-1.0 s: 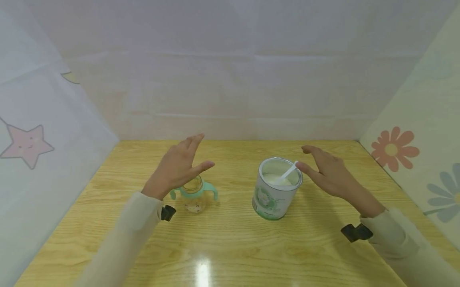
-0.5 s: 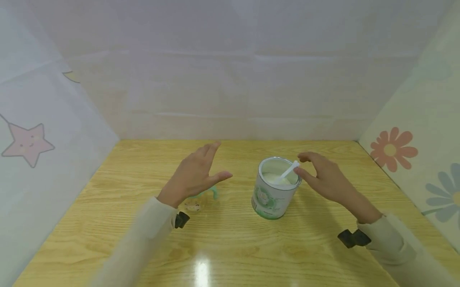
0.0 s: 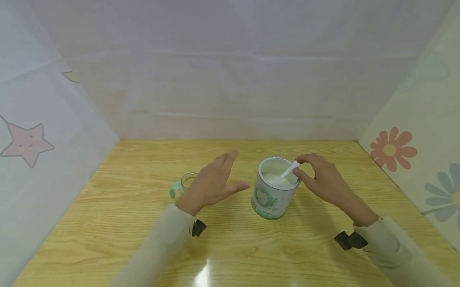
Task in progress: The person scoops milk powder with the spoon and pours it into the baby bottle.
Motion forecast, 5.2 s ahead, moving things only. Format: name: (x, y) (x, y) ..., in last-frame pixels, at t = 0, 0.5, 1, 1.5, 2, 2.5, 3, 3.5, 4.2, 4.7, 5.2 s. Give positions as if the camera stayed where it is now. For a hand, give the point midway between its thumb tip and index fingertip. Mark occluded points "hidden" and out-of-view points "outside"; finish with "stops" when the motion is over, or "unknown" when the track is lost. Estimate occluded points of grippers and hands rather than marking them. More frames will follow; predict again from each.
white plastic measuring spoon: (286, 173) (284, 174) (280, 173) (278, 174) (279, 178) (285, 174) (290, 171) (291, 167) (293, 163) (291, 160) (290, 156)
left hand: (248, 168) (255, 173) (266, 182) (272, 185) (273, 184) (273, 184) (273, 183) (269, 184) (263, 183) (255, 178) (241, 169)
right hand: (300, 167) (298, 168) (294, 167) (291, 176) (287, 175) (294, 167) (298, 161) (302, 151) (307, 144) (310, 143) (311, 141)

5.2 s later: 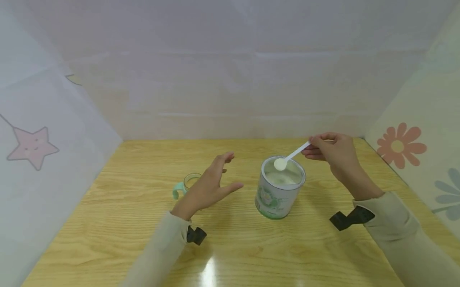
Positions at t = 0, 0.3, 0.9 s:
white plastic measuring spoon: (293, 155) (290, 152) (285, 147)
left hand: (243, 169) (229, 165) (208, 166)
right hand: (314, 140) (312, 137) (306, 130)

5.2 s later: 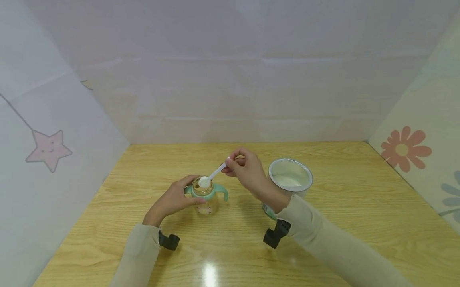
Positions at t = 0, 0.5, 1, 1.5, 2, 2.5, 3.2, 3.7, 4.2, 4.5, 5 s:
white plastic measuring spoon: (213, 174) (212, 175) (211, 177) (211, 178) (212, 180) (212, 182) (210, 185) (211, 185) (213, 182) (213, 180) (216, 177)
right hand: (231, 162) (229, 167) (228, 172) (227, 175) (225, 179) (224, 181) (222, 188) (222, 191) (225, 182) (227, 178) (233, 171)

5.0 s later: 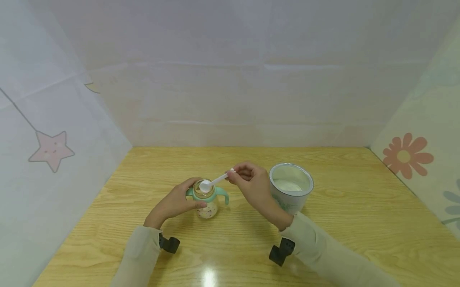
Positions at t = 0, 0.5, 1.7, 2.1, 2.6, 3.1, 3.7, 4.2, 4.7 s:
white plastic measuring spoon: (216, 180) (221, 177) (260, 173) (273, 172) (288, 169) (300, 171) (298, 173) (295, 176) (294, 176)
left hand: (211, 193) (211, 191) (221, 185) (227, 183) (239, 180) (254, 182) (268, 183) (278, 183) (286, 185)
right hand: (234, 174) (240, 170) (284, 166) (298, 165) (315, 163) (326, 164) (319, 167) (312, 171) (309, 175)

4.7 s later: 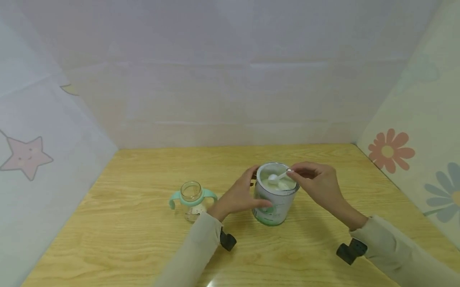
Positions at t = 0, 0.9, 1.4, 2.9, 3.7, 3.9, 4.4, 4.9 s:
white plastic measuring spoon: (280, 175) (274, 180) (274, 185) (282, 179) (288, 172) (288, 171) stops
right hand: (295, 174) (285, 179) (281, 181) (285, 170) (294, 155) (296, 151) (302, 148) (308, 147)

